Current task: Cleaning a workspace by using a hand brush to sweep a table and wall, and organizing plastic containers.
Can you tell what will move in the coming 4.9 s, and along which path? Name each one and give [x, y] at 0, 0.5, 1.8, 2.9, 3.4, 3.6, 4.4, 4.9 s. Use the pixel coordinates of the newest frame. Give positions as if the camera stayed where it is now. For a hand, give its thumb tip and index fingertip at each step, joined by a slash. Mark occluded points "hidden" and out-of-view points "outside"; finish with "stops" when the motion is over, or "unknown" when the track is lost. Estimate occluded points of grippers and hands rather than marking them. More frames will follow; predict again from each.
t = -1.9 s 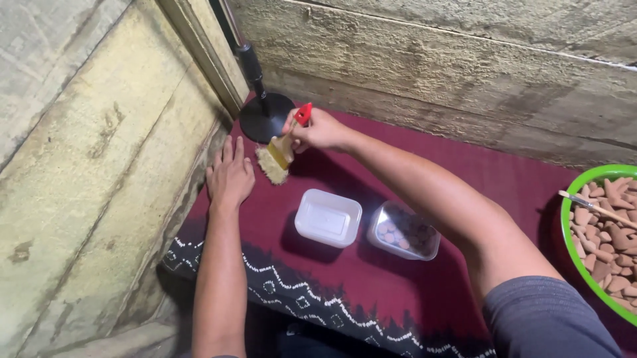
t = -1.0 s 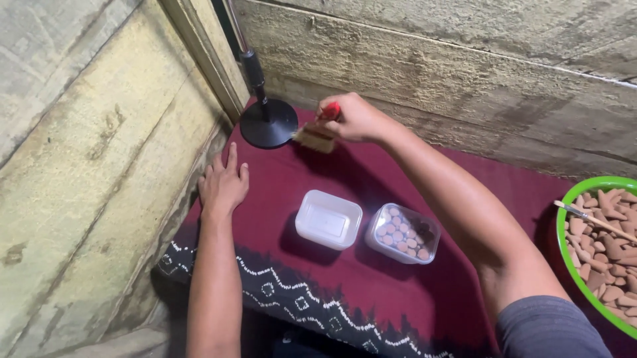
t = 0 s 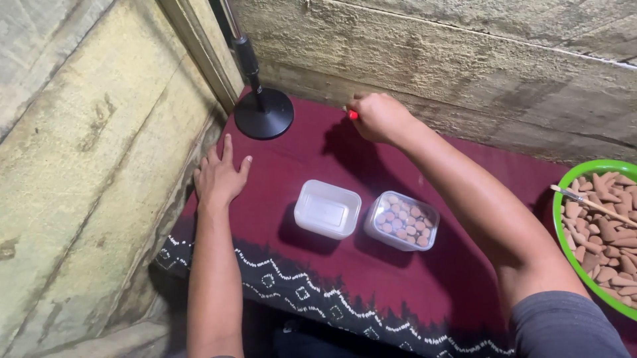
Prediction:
wide brush with red-tipped handle: [351, 111] [393, 112] [389, 136] [352, 127] [310, 99] [286, 79] [258, 117] [235, 110]
left hand: [250, 158]/[228, 138] [252, 158]/[228, 138] [250, 158]/[229, 138] [250, 159]/[229, 138] [251, 160]/[229, 139] [250, 159]/[228, 139] [231, 155]/[217, 135] [213, 163]/[217, 157]
right hand: [352, 119]/[355, 116] [391, 115]/[393, 111] [389, 128]/[389, 128] [358, 140]/[354, 137] [317, 111]/[316, 107] [292, 80]/[289, 76] [259, 122]/[263, 119] [235, 114]/[241, 110]

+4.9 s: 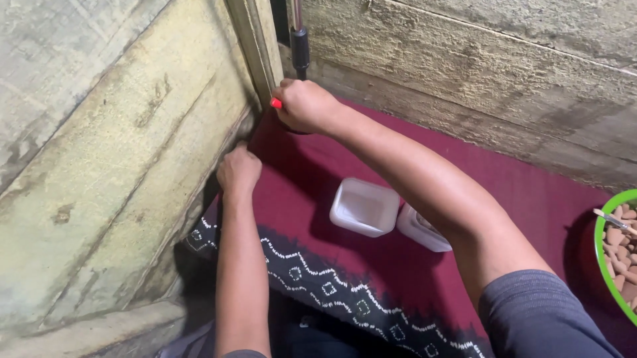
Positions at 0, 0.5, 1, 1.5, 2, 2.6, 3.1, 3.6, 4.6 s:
wide brush with red-tipped handle: [278, 104] [308, 107] [311, 60] [322, 82] [338, 85] [351, 93] [348, 99] [332, 80] [417, 120]
left hand: [245, 154]/[249, 149] [243, 154]/[250, 153] [243, 156]/[245, 147] [245, 155]/[249, 153] [246, 155]/[249, 152] [266, 148]/[244, 145] stops
right hand: [278, 108]/[283, 105] [303, 114]/[312, 111] [315, 57]/[313, 53] [332, 87]/[330, 84] [340, 84]/[339, 80] [361, 76]/[364, 83] [348, 78]/[355, 82] [339, 80]/[339, 79] [417, 125]/[417, 125]

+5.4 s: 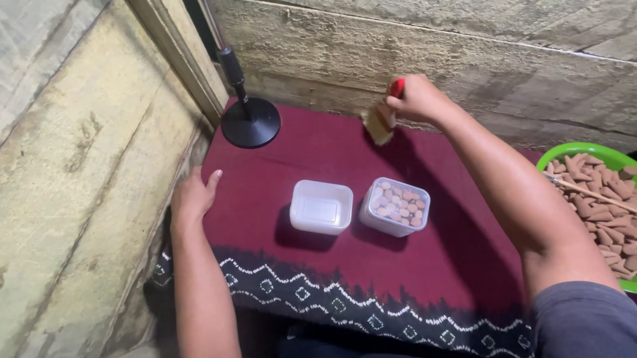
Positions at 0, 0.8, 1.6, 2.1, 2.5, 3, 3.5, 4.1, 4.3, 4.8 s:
wide brush with red-tipped handle: [384, 115] [479, 133] [426, 146] [498, 154] [466, 145] [467, 142] [403, 127] [320, 126] [301, 108] [283, 110]
left hand: [219, 171]/[204, 174] [227, 175]/[202, 177] [226, 175]/[200, 175] [226, 176]/[200, 175] [227, 176]/[202, 175] [225, 177]/[201, 173] [224, 155]/[224, 168] [325, 127]/[311, 124] [305, 109]/[291, 104] [283, 99]/[272, 81]
right hand: [385, 102]/[392, 101] [480, 123]/[482, 125] [441, 130]/[438, 131] [500, 136]/[510, 143] [471, 129]/[473, 135] [477, 146]/[477, 145] [414, 118]/[418, 106] [374, 124]/[372, 104] [420, 146]/[418, 140] [426, 168]/[423, 159]

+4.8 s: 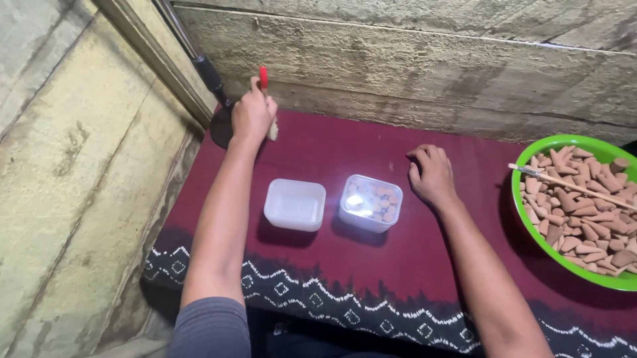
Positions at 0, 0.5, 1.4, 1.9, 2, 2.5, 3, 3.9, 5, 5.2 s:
wide brush with red-tipped handle: [269, 111] [253, 127] [260, 107] [246, 131] [247, 125] [227, 141] [191, 110] [190, 97] [202, 146] [230, 152]
left hand: [268, 101]/[256, 84] [258, 130]/[248, 126] [254, 98]/[248, 102] [236, 114]/[228, 111] [235, 107]/[230, 106] [220, 132]/[219, 133] [168, 101]/[156, 98] [180, 92]/[162, 89] [185, 129]/[176, 125] [211, 132]/[199, 130]

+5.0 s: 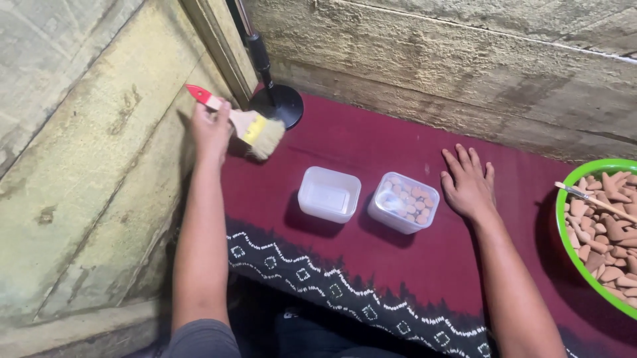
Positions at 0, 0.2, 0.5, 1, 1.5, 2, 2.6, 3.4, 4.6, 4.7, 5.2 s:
wide brush with red-tipped handle: [243, 123] [268, 133] [198, 105] [216, 93] [223, 102] [192, 142] [210, 171] [137, 201] [235, 178] stops
left hand: [230, 104]/[222, 100] [253, 111]/[242, 107] [200, 94]/[184, 91] [209, 72]/[196, 71] [211, 81]/[196, 80] [184, 127]/[171, 122] [202, 151]/[192, 147] [140, 187]/[130, 185] [222, 172]/[222, 172] [217, 172]/[216, 168] [280, 198]/[288, 195]
right hand: [444, 173]/[444, 152] [444, 173]/[444, 152] [443, 173]/[443, 152] [445, 174]/[446, 153] [446, 174]/[446, 153] [445, 174]/[445, 153] [444, 173]/[445, 151] [444, 173]/[445, 152] [394, 237]/[434, 172] stops

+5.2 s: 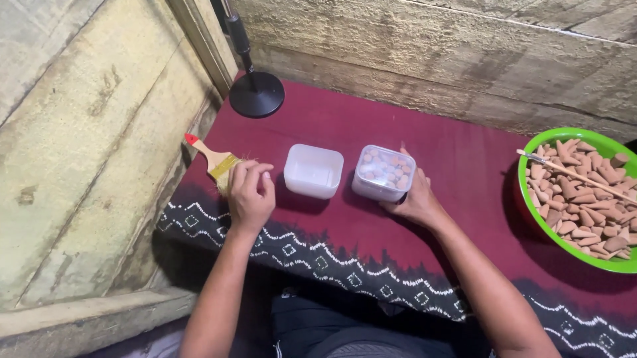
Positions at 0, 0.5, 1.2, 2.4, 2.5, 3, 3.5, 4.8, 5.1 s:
clear plastic container filled with cones: [383, 174] [379, 150] [323, 81] [327, 86] stops
empty translucent plastic container: [314, 171] [314, 171] [314, 171] [314, 171] [314, 171] [314, 170] [378, 106] [375, 92] [375, 92]
left hand: [263, 173]/[271, 170] [275, 190]/[280, 182] [285, 212]/[284, 200] [285, 210]/[282, 200] [285, 209]/[282, 199] [288, 212]/[283, 192] [288, 212]/[285, 195] [209, 139]/[173, 132] [206, 135]/[171, 130]
right hand: [376, 207]/[403, 146] [366, 181]/[393, 137] [323, 115]/[342, 71] [335, 111]/[354, 70] [345, 110]/[360, 72] [323, 209]/[338, 146] [376, 134]/[411, 79] [385, 166]/[391, 127] [402, 177]/[400, 155]

